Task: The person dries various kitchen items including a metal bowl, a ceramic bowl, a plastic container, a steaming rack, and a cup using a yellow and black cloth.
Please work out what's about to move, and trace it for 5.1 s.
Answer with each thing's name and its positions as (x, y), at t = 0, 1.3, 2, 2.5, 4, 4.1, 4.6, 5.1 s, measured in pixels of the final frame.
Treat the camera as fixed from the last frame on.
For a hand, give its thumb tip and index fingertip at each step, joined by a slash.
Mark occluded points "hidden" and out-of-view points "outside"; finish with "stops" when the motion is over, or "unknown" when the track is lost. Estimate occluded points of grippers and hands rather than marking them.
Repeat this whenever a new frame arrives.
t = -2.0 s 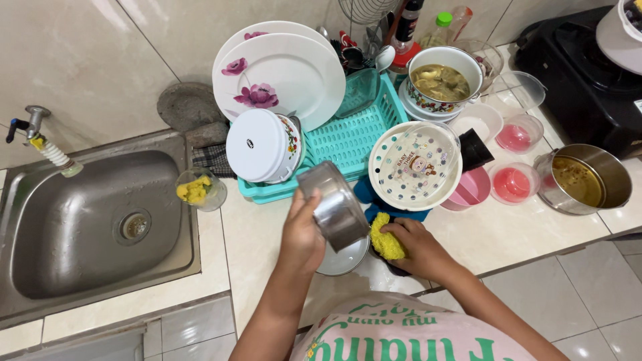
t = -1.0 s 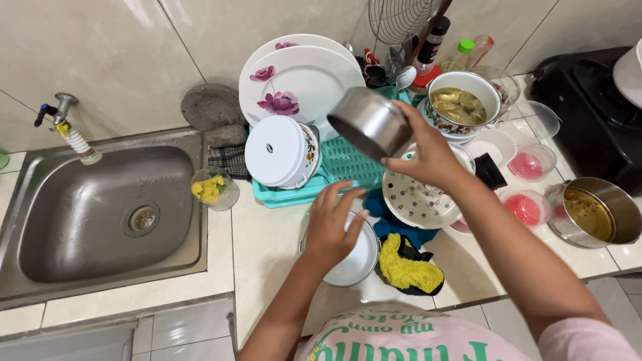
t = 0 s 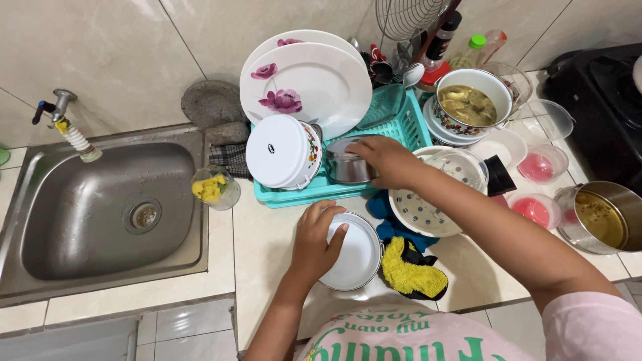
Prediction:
white floral enamel bowl: (348, 252) (343, 242) (193, 219) (94, 197) (316, 260) (321, 265) (314, 261) (327, 218)
yellow and black cloth: (412, 271) (397, 257) (349, 244) (387, 233) (374, 236) (385, 221) (394, 214) (424, 217)
left hand: (346, 226)/(342, 210) (360, 282)/(360, 282) (227, 237)/(221, 219) (77, 206)/(74, 185) (315, 264)/(327, 248) (312, 269)/(326, 253) (302, 260)/(319, 244) (282, 195)/(311, 176)
right hand: (376, 183)/(349, 149) (398, 286)/(398, 239) (355, 257)/(352, 219) (391, 237)/(383, 222) (369, 244)/(387, 207) (391, 219)/(408, 185) (396, 213)/(396, 193) (427, 215)/(411, 197)

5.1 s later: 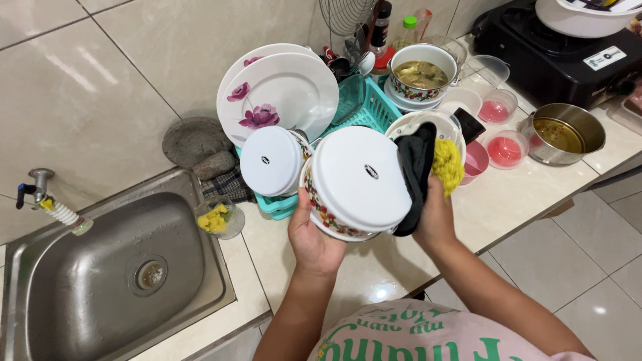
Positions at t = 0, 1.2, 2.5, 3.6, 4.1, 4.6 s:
white floral enamel bowl: (355, 183) (340, 195) (351, 203) (347, 202) (386, 212) (378, 225)
yellow and black cloth: (428, 172) (379, 217) (402, 179) (420, 180) (374, 202) (369, 247)
left hand: (300, 191)/(320, 168) (306, 195)/(321, 177) (403, 252)/(384, 237) (333, 224)/(301, 187) (367, 240)/(339, 196) (347, 240)/(341, 193)
right hand: (429, 173)/(409, 163) (376, 230)/(388, 188) (405, 191)/(375, 191) (424, 190)/(430, 160) (368, 210)/(371, 184) (393, 274)/(367, 255)

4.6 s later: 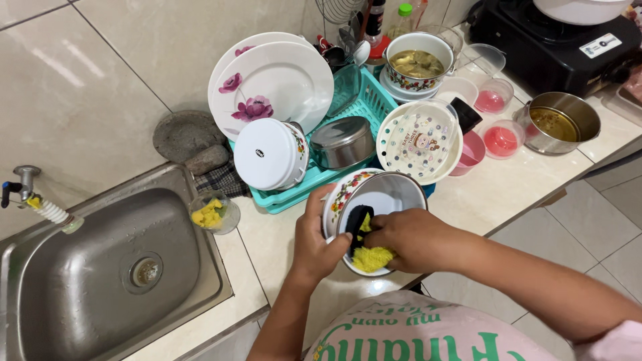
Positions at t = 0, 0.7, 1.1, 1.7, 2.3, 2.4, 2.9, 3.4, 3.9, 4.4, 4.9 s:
white floral enamel bowl: (375, 219) (382, 229) (354, 223) (360, 210) (357, 215) (358, 217) (364, 214) (334, 202) (351, 180) (352, 180) (339, 216)
yellow and black cloth: (366, 241) (366, 221) (359, 214) (369, 250) (351, 212) (349, 211) (368, 246) (420, 229) (422, 178) (408, 215) (439, 168)
left hand: (343, 235)/(336, 186) (353, 233)/(349, 195) (341, 240)/(324, 194) (350, 226)/(330, 186) (339, 230)/(323, 189) (336, 230)/(321, 189) (344, 238)/(321, 195) (304, 232)/(269, 194) (330, 219)/(344, 197) (337, 226)/(347, 209) (305, 237)/(300, 191)
right hand: (390, 267)/(364, 248) (369, 231)/(351, 225) (369, 227)/(367, 197) (350, 241)/(339, 238) (357, 222)/(354, 202) (356, 220)/(355, 199) (363, 248)/(369, 234) (431, 233)/(407, 212) (429, 185)/(432, 158) (410, 201)/(429, 171) (454, 159)/(447, 142)

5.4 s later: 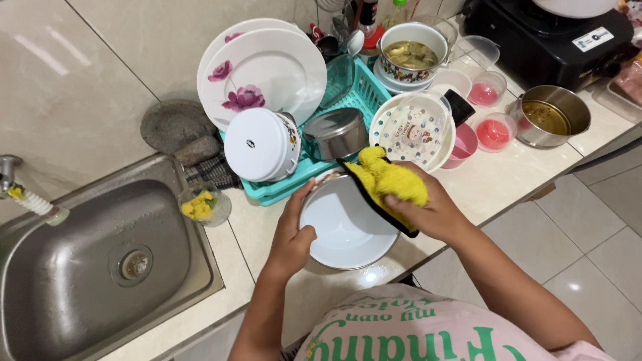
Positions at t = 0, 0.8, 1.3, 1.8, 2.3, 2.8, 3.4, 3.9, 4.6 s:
white floral enamel bowl: (347, 219) (320, 207) (380, 205) (354, 85) (327, 109) (325, 115) stops
yellow and black cloth: (386, 188) (397, 216) (380, 234) stops
cream perforated steaming rack: (411, 132) (411, 132) (411, 132) (411, 132) (411, 132) (411, 132) (411, 132) (412, 137) (389, 165)
clear plastic lid with cartoon print: (418, 131) (418, 131) (418, 131) (418, 131) (418, 131) (418, 131) (418, 131) (425, 129) (416, 162)
left hand: (310, 232)/(312, 182) (289, 227)/(274, 184) (357, 222)/(356, 174) (345, 166)/(323, 133) (333, 169)/(313, 140) (335, 163)/(318, 134) (348, 169)/(332, 135) (399, 181)/(379, 153) (376, 185)/(357, 182)
right hand: (389, 200)/(386, 173) (387, 213)/(383, 196) (430, 207)/(390, 165) (400, 94)/(386, 42) (362, 115)/(346, 74) (357, 129)/(340, 90) (384, 92)/(375, 61) (446, 122)/(449, 108) (449, 141)/(448, 135)

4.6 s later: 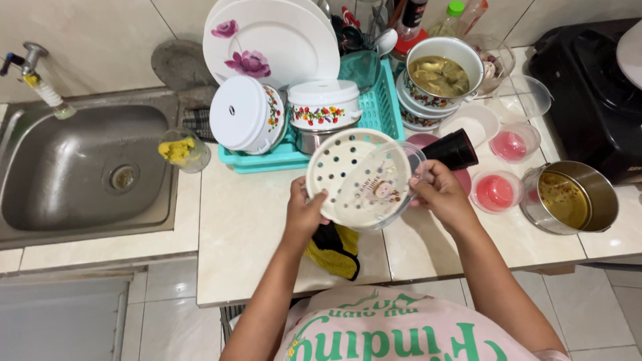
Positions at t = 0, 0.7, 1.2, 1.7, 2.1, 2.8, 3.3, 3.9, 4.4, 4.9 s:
yellow and black cloth: (332, 248) (332, 248) (332, 248) (315, 229) (310, 220) (292, 201) (324, 192) (336, 222) (368, 206) (447, 104)
cream perforated steaming rack: (356, 178) (283, 188) (262, 189) (116, 167) (78, 173) (276, 208) (297, 210) (350, 184) (354, 190) (382, 173)
clear plastic lid with cartoon print: (381, 187) (407, 176) (373, 192) (370, 187) stops
left hand: (323, 194)/(312, 182) (267, 232)/(247, 209) (258, 237)/(227, 214) (93, 215)/(47, 202) (74, 218)/(37, 204) (257, 215)/(239, 187) (270, 208)/(257, 173) (312, 185)/(304, 162) (342, 164)/(319, 133) (335, 155)/(347, 161)
right hand: (413, 180)/(416, 174) (439, 181)/(446, 175) (386, 196)/(400, 161) (307, 254)/(297, 210) (294, 220)/(289, 195) (272, 199)/(275, 169) (323, 209)/(317, 186) (344, 257)/(337, 212) (375, 234)/(367, 197) (444, 111)/(465, 76)

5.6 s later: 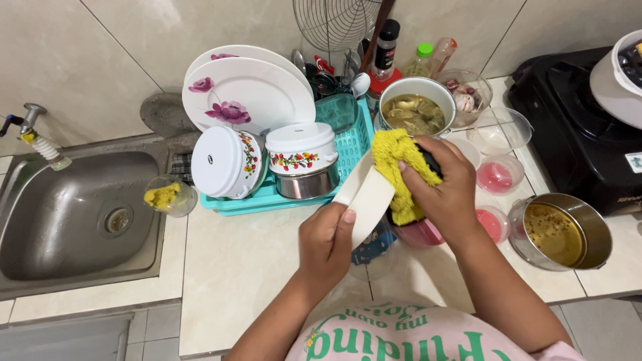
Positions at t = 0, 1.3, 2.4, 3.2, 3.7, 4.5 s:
white floral enamel bowl: (301, 148) (301, 148) (301, 148) hidden hidden (313, 143)
yellow and black cloth: (404, 172) (336, 237) (309, 256) stops
cream perforated steaming rack: (367, 198) (268, 161) (289, 128) (294, 135) (292, 117) (293, 117)
left hand: (349, 214)/(352, 222) (221, 181)/(236, 166) (273, 153)/(279, 158) (277, 169)/(277, 169) (276, 156)/(268, 143) (328, 157)/(302, 120)
right hand: (402, 165)/(415, 140) (333, 239)/(336, 216) (322, 163)/(326, 126) (331, 174)/(333, 135) (326, 142)/(324, 104) (324, 135)/(324, 99)

